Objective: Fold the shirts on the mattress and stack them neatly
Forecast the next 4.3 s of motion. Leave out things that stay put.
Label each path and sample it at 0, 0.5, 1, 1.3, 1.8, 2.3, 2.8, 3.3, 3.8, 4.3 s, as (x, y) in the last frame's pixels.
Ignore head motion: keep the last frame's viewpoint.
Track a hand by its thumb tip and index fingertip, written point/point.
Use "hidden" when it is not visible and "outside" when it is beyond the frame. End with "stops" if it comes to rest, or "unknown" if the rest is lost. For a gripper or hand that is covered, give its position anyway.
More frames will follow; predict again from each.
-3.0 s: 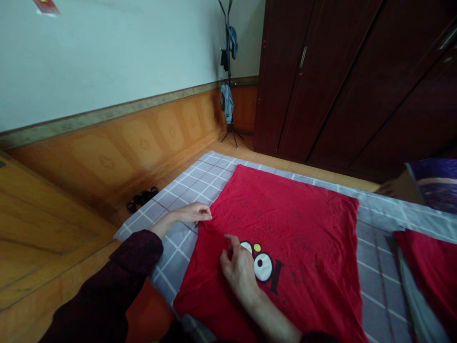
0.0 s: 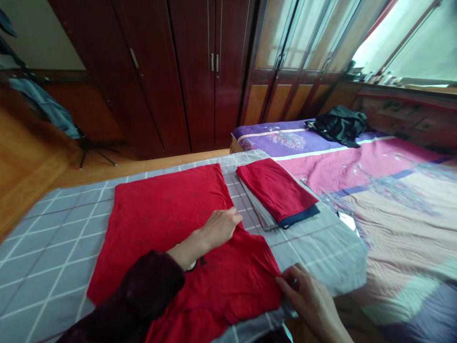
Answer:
red T-shirt with cartoon eyes: (179, 233) (175, 232) (168, 235) (162, 237) (165, 235) (164, 237) (165, 238) (166, 236) (166, 237) (170, 235)
left hand: (236, 224)/(240, 227) (242, 216)/(245, 218) (242, 210)/(240, 218) (235, 228)/(225, 232) (228, 231)/(228, 231) (226, 240)/(221, 238) (225, 227)/(225, 228) (228, 240)/(233, 232) (216, 239)/(221, 230) (228, 247)/(229, 243)
right hand: (281, 276)/(283, 284) (281, 284)/(281, 280) (253, 276)/(255, 283) (209, 304)/(201, 294) (239, 312)/(233, 305) (247, 315)/(233, 303) (240, 306)/(233, 300) (238, 313)/(229, 309) (228, 324)/(225, 322) (240, 229)/(237, 230)

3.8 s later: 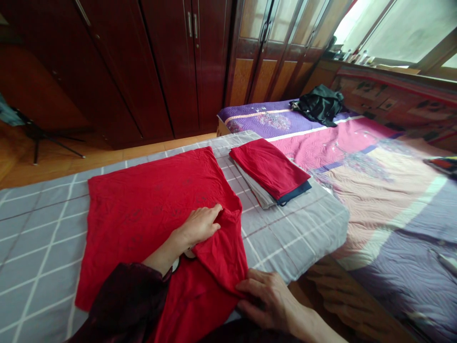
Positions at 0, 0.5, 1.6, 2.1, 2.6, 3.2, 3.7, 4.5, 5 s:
red T-shirt with cartoon eyes: (163, 229) (167, 226) (173, 220) (172, 223) (178, 234) (178, 239) (182, 243) (166, 187) (172, 191)
left hand: (218, 223)/(222, 215) (232, 230)/(232, 225) (244, 236)/(238, 212) (246, 239)/(242, 207) (159, 338)/(167, 284) outside outside (120, 164)/(124, 169) (125, 172)/(126, 173)
right hand: (241, 301)/(237, 299) (241, 211)/(238, 212) (203, 177)/(204, 165) (201, 179)/(202, 167) (248, 264)/(226, 263) (245, 278)/(236, 285) (255, 285)/(242, 297) (186, 152)/(188, 159) (192, 155)/(194, 160)

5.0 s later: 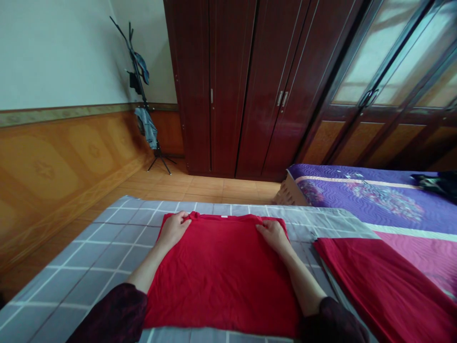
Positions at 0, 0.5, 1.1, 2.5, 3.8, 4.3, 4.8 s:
left hand: (191, 220)/(191, 220) (220, 245)/(222, 228) (211, 239)/(211, 222) (263, 296)/(256, 261) (189, 305)/(178, 273) (189, 278)/(189, 254) (191, 280)/(190, 254)
right hand: (259, 225)/(259, 232) (224, 250)/(224, 231) (233, 241)/(236, 224) (249, 233)/(246, 223) (248, 234)/(246, 223) (247, 234)/(246, 223) (200, 267)/(203, 239)

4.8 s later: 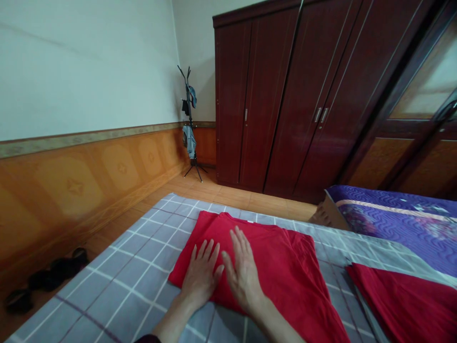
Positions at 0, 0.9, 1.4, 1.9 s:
right hand: (229, 253)/(232, 233) (278, 288)/(292, 268) (251, 252)/(260, 237) (224, 246)/(232, 233)

